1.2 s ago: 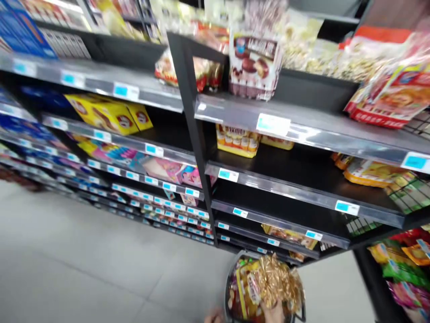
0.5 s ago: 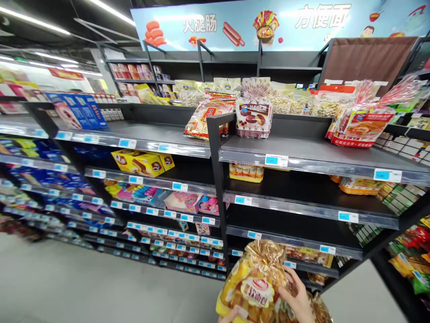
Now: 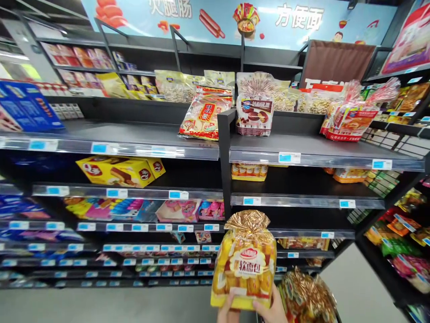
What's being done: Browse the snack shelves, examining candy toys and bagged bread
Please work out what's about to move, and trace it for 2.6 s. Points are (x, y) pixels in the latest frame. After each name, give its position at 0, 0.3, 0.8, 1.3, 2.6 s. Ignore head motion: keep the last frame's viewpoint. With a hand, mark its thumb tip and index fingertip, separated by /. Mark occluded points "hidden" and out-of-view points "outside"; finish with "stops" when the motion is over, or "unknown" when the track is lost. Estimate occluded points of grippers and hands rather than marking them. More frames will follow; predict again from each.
yellow bag of soft bread with gold top: (245, 262) (255, 241) (250, 242) (243, 247) (242, 250)
left hand: (230, 294)/(232, 273) (236, 274)/(238, 258) (230, 279)/(231, 263) (222, 285)/(225, 268) (223, 285)/(226, 270)
right hand: (255, 301)/(257, 276) (263, 280)/(268, 266) (261, 281)/(262, 273) (254, 286)/(256, 277) (253, 288)/(256, 279)

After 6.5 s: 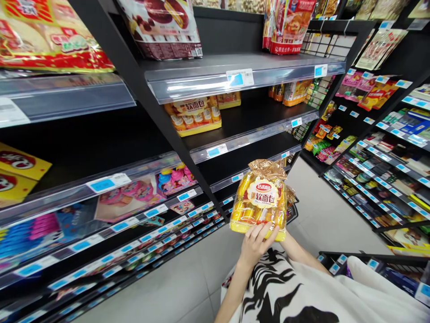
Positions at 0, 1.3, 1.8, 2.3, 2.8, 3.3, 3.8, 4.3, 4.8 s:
yellow bag of soft bread with gold top: (261, 201) (256, 201) (261, 199) (255, 200) (231, 202) (240, 202) stops
left hand: (268, 235)/(279, 228) (259, 227)/(271, 211) (265, 228)/(276, 215) (252, 225)/(256, 214) (222, 222)/(223, 214) (237, 228)/(236, 214) (238, 228)/(233, 215) stops

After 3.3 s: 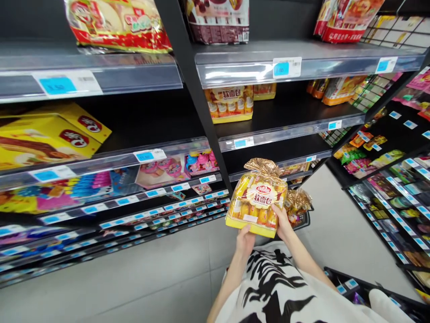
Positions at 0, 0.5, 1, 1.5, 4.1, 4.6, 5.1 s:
yellow bag of soft bread with gold top: (257, 199) (258, 199) (256, 199) (255, 199) (291, 219) (288, 218) (276, 216)
left hand: (249, 223)/(250, 209) (250, 224)/(247, 210) (248, 222)/(247, 211) (248, 223)/(245, 209) (280, 245)/(295, 241) (270, 241)/(289, 235) (270, 240)/(262, 221)

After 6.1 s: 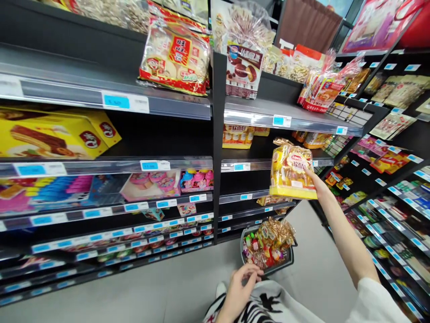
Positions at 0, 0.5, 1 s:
yellow bag of soft bread with gold top: (292, 170) (288, 147) (283, 146)
left hand: (257, 270)/(260, 272) (252, 270)/(254, 272) (269, 241)/(271, 241)
right hand: (302, 170)/(295, 170) (299, 140)/(292, 143) (289, 137)/(287, 141)

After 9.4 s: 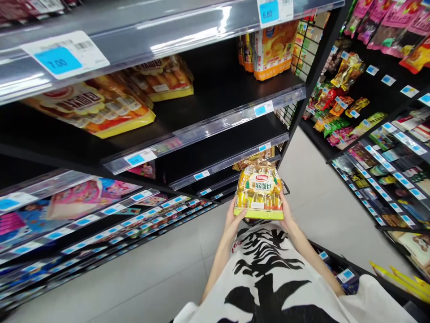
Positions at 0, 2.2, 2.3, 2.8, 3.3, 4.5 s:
yellow-green bag of soft bread with gold top: (259, 190) (270, 207) (277, 209) (264, 200) (253, 192) (243, 188)
left hand: (246, 209)/(238, 194) (258, 238)/(266, 224) (263, 238)/(275, 231) (247, 220)/(242, 200) (240, 208)/(243, 200) (240, 210)/(240, 198)

